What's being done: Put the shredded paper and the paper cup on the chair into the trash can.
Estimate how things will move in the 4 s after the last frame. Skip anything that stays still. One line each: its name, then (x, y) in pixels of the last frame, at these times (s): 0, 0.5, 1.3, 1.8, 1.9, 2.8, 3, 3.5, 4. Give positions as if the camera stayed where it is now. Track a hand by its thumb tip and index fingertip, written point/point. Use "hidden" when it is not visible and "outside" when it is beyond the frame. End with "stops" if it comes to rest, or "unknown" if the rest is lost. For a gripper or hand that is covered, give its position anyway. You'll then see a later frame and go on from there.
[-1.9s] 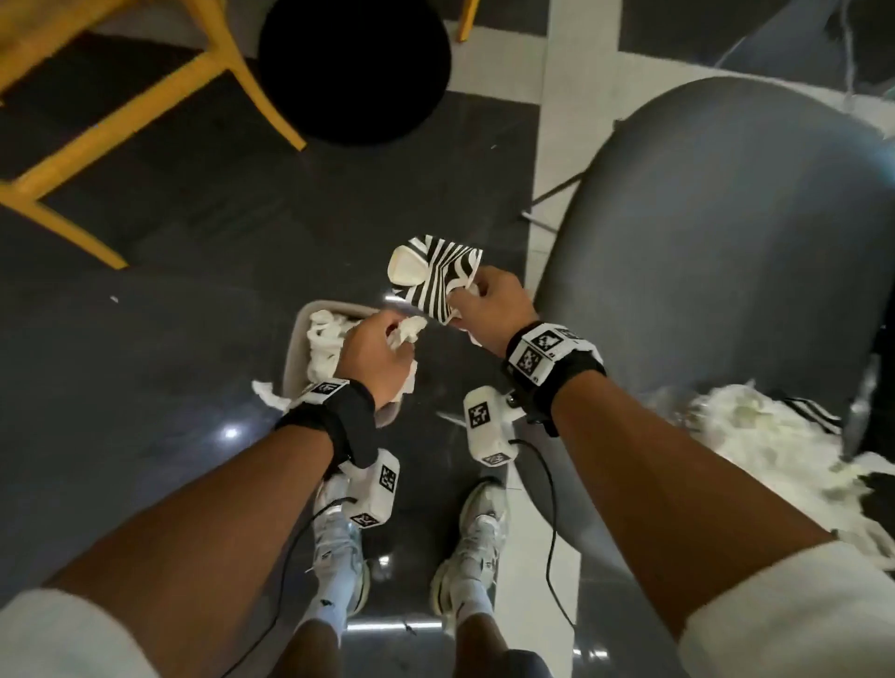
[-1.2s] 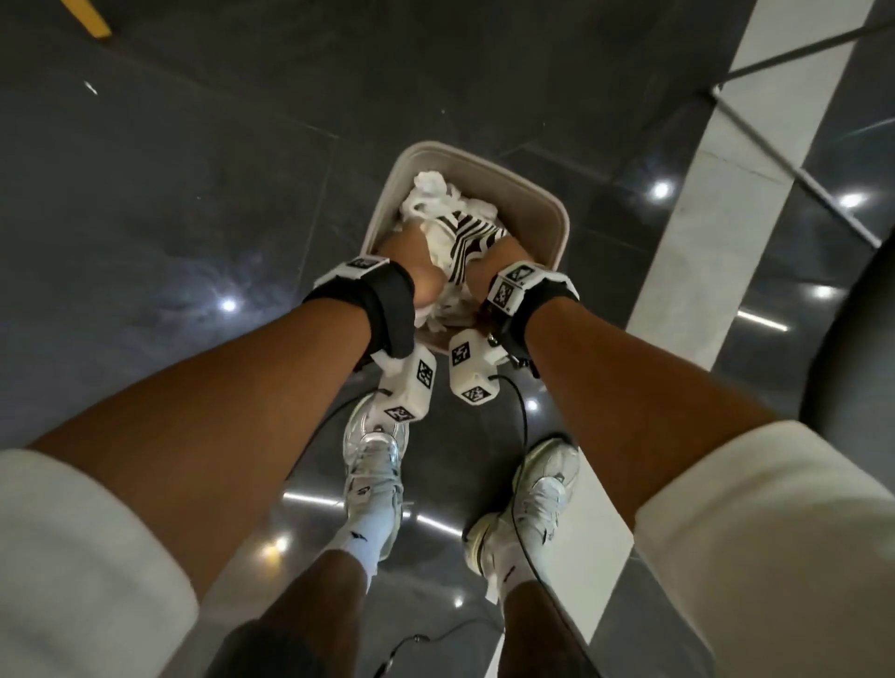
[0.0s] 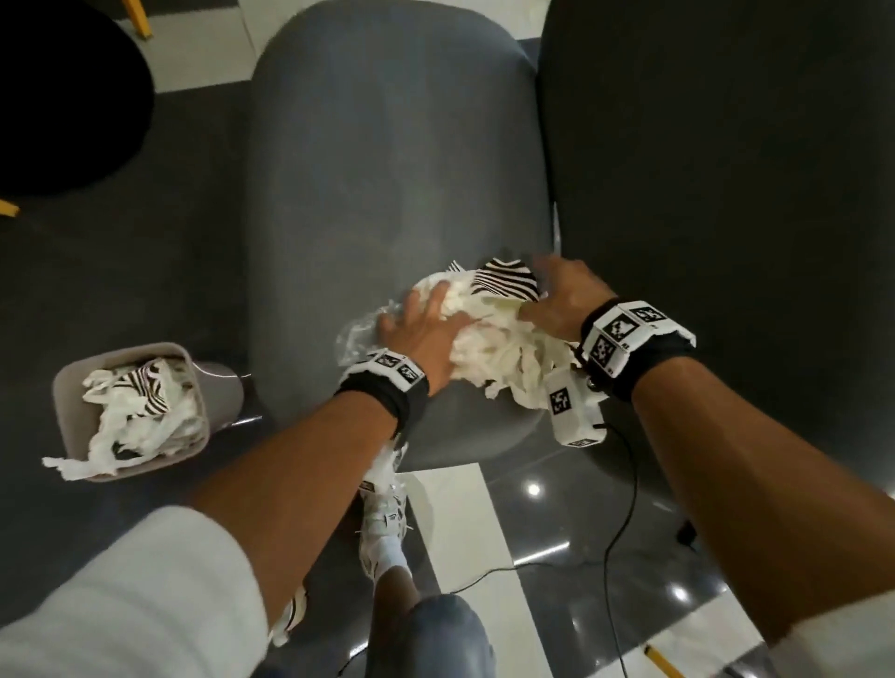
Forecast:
bunch of shredded paper with striped cup: (489, 328) (438, 299) (400, 294) (349, 283) (329, 302) (231, 296) (101, 357) (93, 397) (138, 402)
left hand: (449, 371)/(471, 318) (401, 331)/(399, 299) (391, 323)/(378, 287) (350, 315)/(335, 280) (332, 339)/(317, 293) (244, 316)/(222, 285) (121, 369)/(103, 343) (101, 423)/(83, 414) (149, 425)/(121, 398)
right hand: (520, 310)/(527, 266) (474, 329)/(473, 291) (429, 292)/(410, 251) (342, 299)/(353, 283) (334, 313)/(345, 288) (247, 301)/(264, 263) (125, 365)/(142, 319) (99, 413)/(129, 376) (144, 426)/(147, 369)

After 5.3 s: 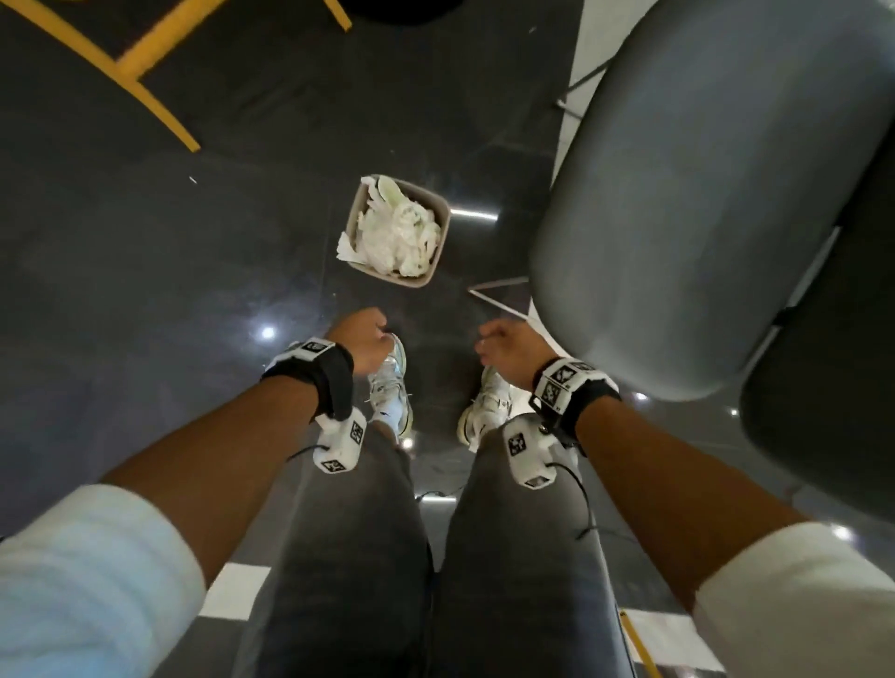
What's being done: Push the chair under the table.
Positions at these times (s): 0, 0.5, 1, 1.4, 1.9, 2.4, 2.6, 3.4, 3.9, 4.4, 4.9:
gray padded chair: (727, 196) (727, 196) (727, 196) (727, 196) (727, 196) (727, 196) (727, 196) (727, 196) outside outside outside
left hand: (385, 335)/(380, 325) (398, 437)/(387, 425) (394, 445)/(392, 423) (467, 460)/(465, 430) (669, 563)/(662, 539) (753, 595)/(735, 571) (811, 592)/(795, 583) outside outside outside outside
right hand: (479, 346)/(477, 336) (618, 538)/(605, 518) (618, 659)/(604, 622) outside/(650, 663) outside outside outside outside outside unknown

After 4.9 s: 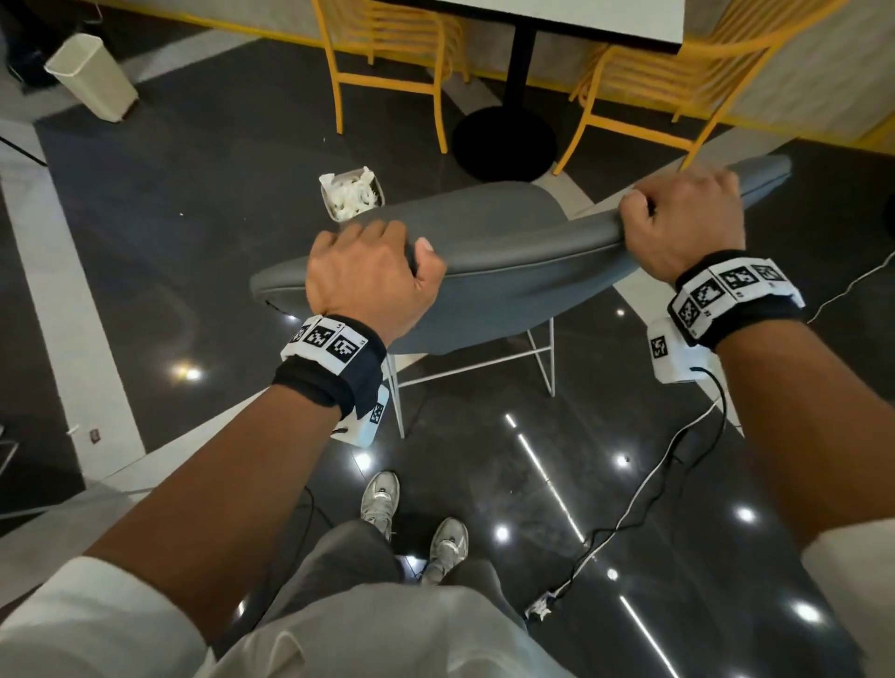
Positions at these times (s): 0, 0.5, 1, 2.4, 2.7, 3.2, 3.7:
gray padded chair: (503, 252) (471, 274) (437, 281) (457, 207) (467, 171) (479, 123) (488, 91)
left hand: (419, 243)/(392, 266) (328, 246)/(307, 264) (260, 223)/(251, 241) (312, 74)/(312, 100) (343, 16)/(342, 45) outside outside
right hand: (643, 190)/(649, 225) (573, 237)/(584, 277) (494, 256)/(512, 306) (528, 113)/(529, 152) (544, 53)/(544, 92) outside/(556, 12) outside

